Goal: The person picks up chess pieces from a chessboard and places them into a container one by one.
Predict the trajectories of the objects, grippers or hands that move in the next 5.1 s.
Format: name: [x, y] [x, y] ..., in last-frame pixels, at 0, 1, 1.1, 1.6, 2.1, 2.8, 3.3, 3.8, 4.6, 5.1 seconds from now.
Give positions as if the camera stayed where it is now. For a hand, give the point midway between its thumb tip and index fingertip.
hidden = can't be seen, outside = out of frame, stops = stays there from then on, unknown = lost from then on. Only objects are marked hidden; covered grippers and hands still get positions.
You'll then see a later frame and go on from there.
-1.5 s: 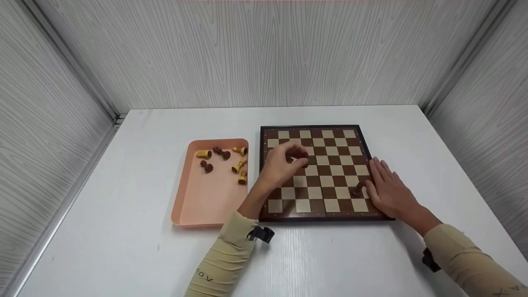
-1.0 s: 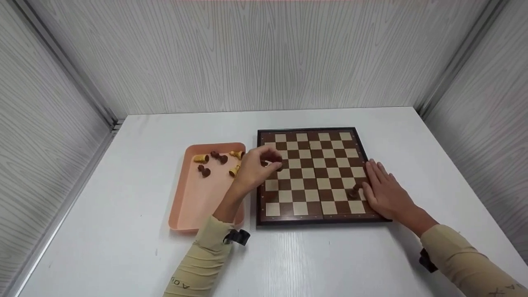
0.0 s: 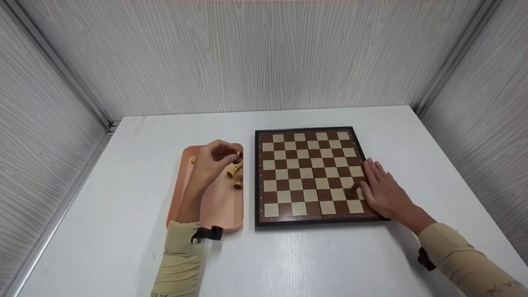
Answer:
dark brown chess bishop: [237, 159] [218, 166] [217, 167] [215, 171] [225, 163] stops
left hand: [232, 149] [213, 156] [212, 158] [213, 156] [227, 155] [255, 156] [268, 157] [284, 160] [317, 167] [333, 174]

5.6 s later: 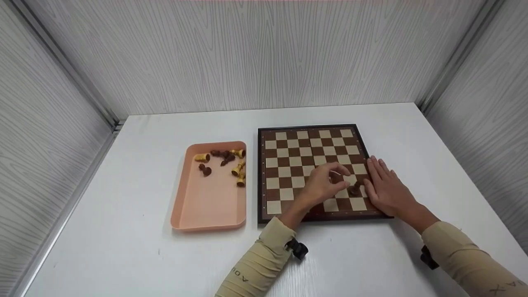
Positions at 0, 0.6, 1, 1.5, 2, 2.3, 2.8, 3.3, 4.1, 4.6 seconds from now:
dark brown chess piece: [355, 189] [355, 188] [356, 188] [356, 188] [357, 186] [353, 184] [342, 182] [325, 178] [301, 172] [276, 166]
left hand: [345, 175] [353, 179] [356, 180] [356, 181] [354, 178] [352, 176] [342, 173] [325, 169] [300, 163] [275, 156]

